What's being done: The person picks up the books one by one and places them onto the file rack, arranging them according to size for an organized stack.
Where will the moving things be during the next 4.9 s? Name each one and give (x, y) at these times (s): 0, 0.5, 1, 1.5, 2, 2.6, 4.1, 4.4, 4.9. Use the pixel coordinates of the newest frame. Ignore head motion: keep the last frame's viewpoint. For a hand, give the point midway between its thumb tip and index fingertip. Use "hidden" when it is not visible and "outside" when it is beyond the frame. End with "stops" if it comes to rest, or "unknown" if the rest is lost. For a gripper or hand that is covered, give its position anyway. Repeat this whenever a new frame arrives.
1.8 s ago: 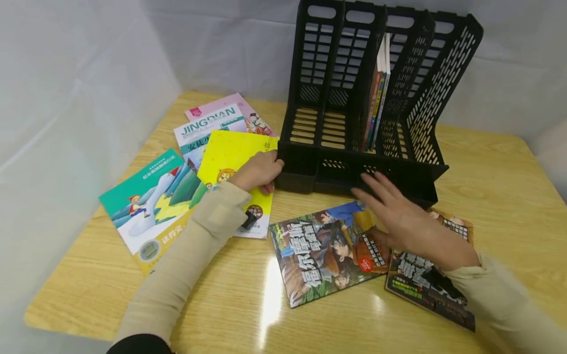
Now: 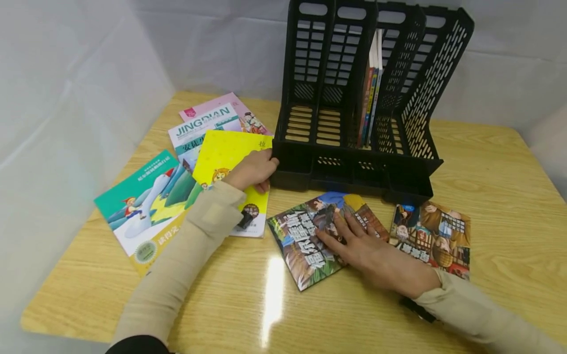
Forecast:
dark detective book with blue and green cover art: (330, 237) (333, 235) (332, 227) (327, 220) (327, 198) (337, 179) (468, 72) (461, 82) (438, 86)
right hand: (333, 240) (327, 239) (332, 231) (332, 225) (340, 209) (349, 196) (468, 81) (456, 86) (430, 87)

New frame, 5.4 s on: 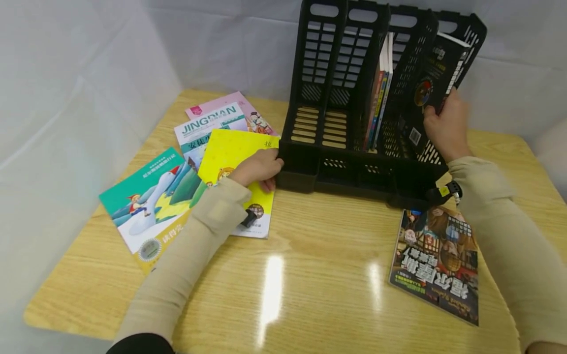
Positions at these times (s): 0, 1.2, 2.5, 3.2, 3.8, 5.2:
dark detective book with blue and green cover art: (431, 93) (421, 101) (417, 99) stops
right hand: (422, 99) (403, 115) (396, 115) (403, 114) (397, 117) (394, 126)

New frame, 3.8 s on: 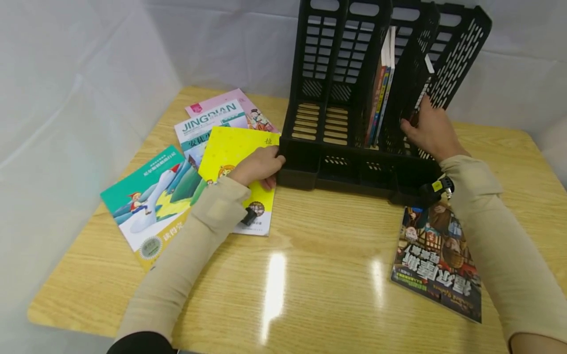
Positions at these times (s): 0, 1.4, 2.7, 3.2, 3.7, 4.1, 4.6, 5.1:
dark detective book with brown cover art: (438, 259) (438, 259) (439, 258) (427, 259) (427, 256) (431, 254) (452, 251) (493, 224)
right hand: (399, 114) (396, 123) (437, 221) (430, 255) (421, 246) (436, 250) (454, 239) (503, 219)

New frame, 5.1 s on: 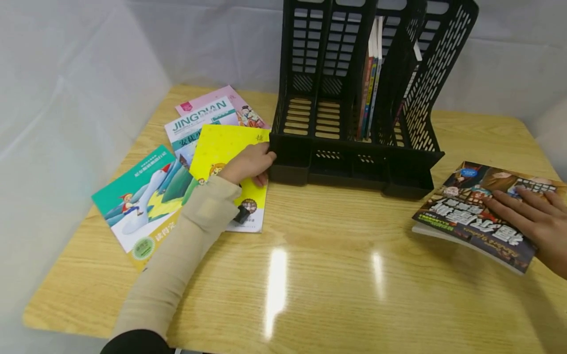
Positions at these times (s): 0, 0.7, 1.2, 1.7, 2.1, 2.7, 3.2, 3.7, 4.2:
dark detective book with brown cover art: (485, 213) (500, 165) (513, 136) (516, 113) (519, 94) (482, 78) (450, 75) (428, 78) (422, 81)
right hand: (494, 208) (508, 171) (510, 156) unknown

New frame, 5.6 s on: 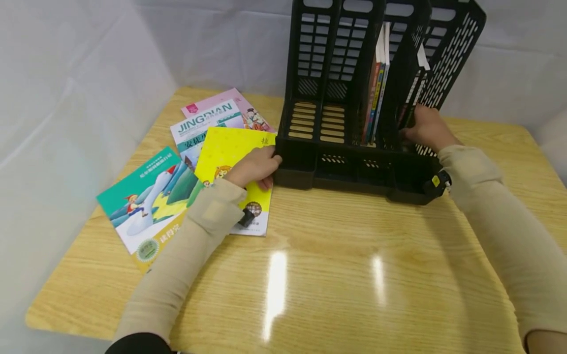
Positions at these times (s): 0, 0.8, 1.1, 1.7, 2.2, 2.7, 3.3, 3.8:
right hand: (393, 131) (424, 113) (440, 146) (408, 187) (410, 188) (409, 186) stops

